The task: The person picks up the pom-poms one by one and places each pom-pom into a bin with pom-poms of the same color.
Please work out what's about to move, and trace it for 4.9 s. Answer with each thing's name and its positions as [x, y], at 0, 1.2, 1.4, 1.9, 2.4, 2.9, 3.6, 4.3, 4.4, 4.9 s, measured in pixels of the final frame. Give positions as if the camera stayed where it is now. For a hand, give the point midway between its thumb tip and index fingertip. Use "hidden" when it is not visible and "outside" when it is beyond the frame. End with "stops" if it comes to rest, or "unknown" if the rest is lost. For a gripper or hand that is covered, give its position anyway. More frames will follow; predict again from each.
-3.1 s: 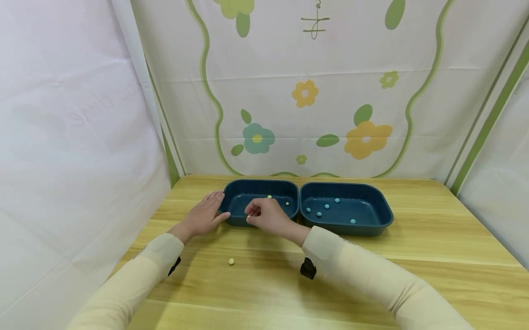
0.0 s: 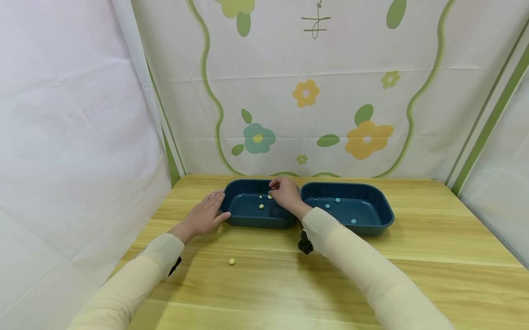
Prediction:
larger yellow pom-pom: [231, 261] [231, 261] [231, 261] [231, 261] [231, 261] [231, 261] [231, 262] [232, 255] [231, 254] [233, 242]
right hand: [268, 191] [233, 232] [229, 239] [226, 253] [226, 262] [226, 266] [227, 268] [227, 260] [227, 259] [227, 245]

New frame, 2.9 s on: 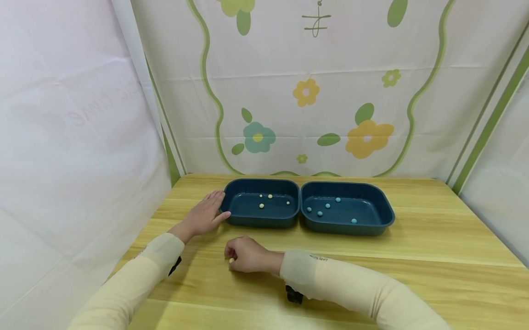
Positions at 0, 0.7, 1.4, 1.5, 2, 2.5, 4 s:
larger yellow pom-pom: [231, 260] [231, 261] [232, 255] [231, 254] [233, 242] [237, 223] [270, 190]
right hand: [227, 266] [227, 267] [227, 260] [227, 258] [227, 245] [233, 226] [266, 190]

